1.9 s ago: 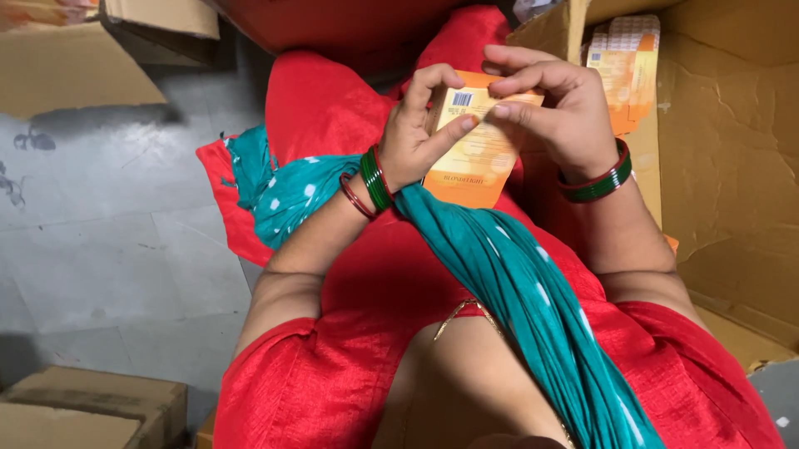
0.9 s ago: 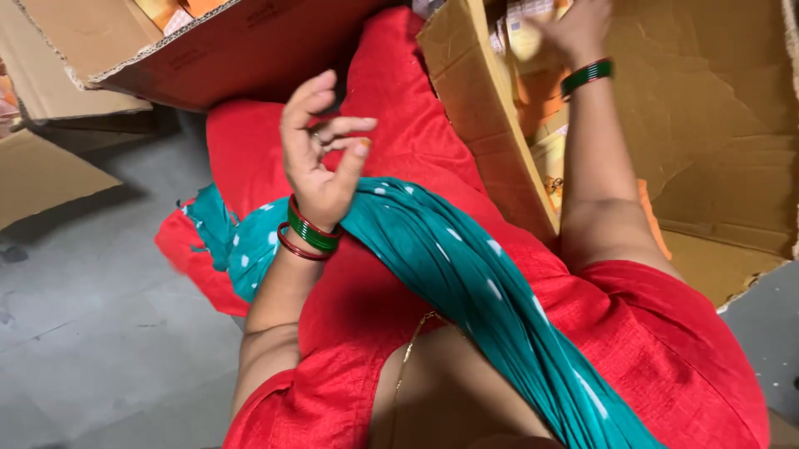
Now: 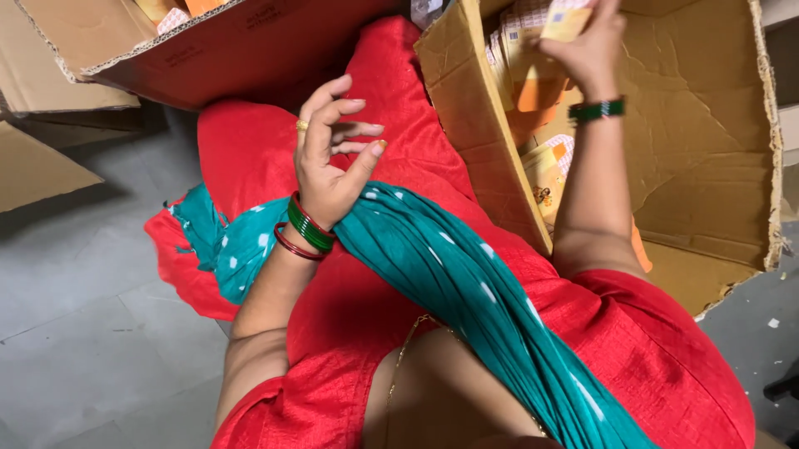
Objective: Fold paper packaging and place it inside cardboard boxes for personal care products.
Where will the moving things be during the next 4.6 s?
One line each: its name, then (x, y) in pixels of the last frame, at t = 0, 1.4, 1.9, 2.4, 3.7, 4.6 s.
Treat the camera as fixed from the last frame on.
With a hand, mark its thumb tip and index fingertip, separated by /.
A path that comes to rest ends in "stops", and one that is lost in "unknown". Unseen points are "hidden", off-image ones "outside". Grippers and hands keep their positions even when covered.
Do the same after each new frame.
orange and yellow paper carton: (557, 44) (315, 173) (322, 175) hidden hidden hidden
orange and yellow paper carton: hidden (524, 50) (524, 50) (524, 50) (444, 70) (387, 149)
left hand: (377, 144)/(356, 102) (396, 154)/(339, 76) (394, 156)/(360, 107) (355, 143)/(248, 87) (410, 162)/(356, 82) (385, 148)/(298, 70)
right hand: (543, 42)/(580, 2) (419, 95)/(411, 65) (423, 125)/(416, 99) unknown

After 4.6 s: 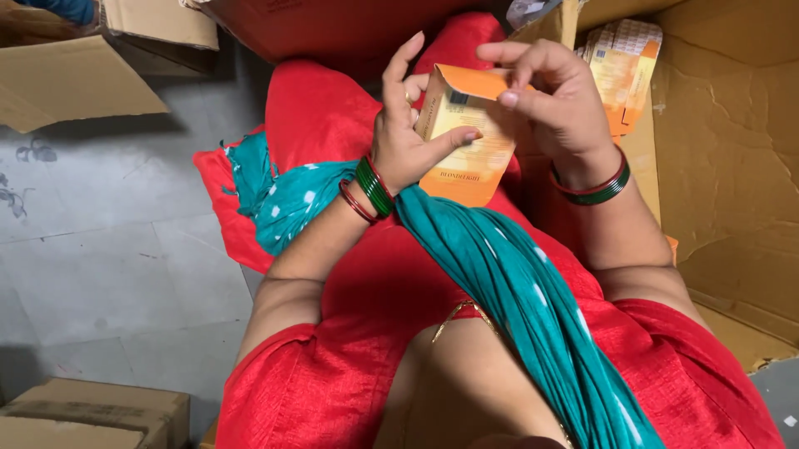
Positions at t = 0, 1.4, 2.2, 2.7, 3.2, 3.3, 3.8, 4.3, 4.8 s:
orange and yellow paper carton: (623, 77) (623, 77) (621, 53) (475, 132) (470, 149) (477, 145) (477, 156) hidden hidden
left hand: (472, 134)/(410, 38) (443, 121)/(391, 51) (470, 138)/(457, 71) (473, 127)/(457, 70) (470, 132)/(420, 56) (472, 138)/(422, 44) (467, 138)/(447, 114) (442, 147)/(374, 48) (464, 113)/(435, 45)

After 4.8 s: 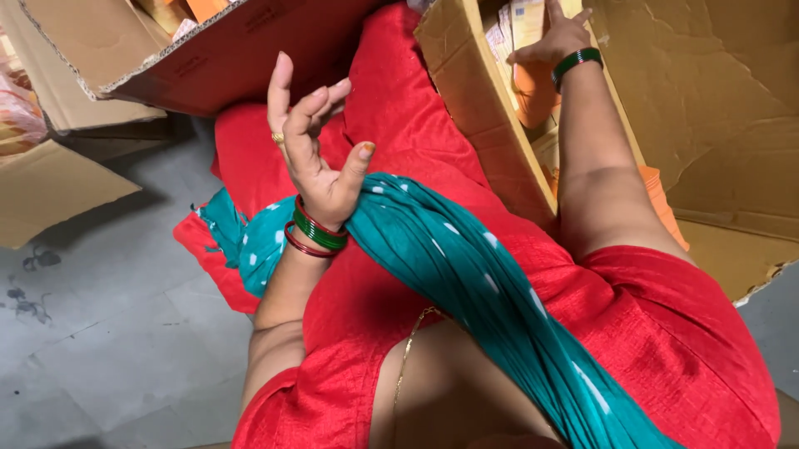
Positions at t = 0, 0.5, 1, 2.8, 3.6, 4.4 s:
orange and yellow paper carton: (533, 52) (564, 34) (383, 149) hidden hidden hidden
orange and yellow paper carton: hidden hidden (532, 55) (532, 55) hidden (328, 221)
left hand: (371, 142)/(318, 90) (387, 148)/(358, 108) (400, 154)/(327, 81) (365, 157)/(282, 104) (391, 153)/(354, 106) (378, 156)/(360, 146)
right hand: (512, 63)/outside outside (422, 102)/(423, 81) unknown

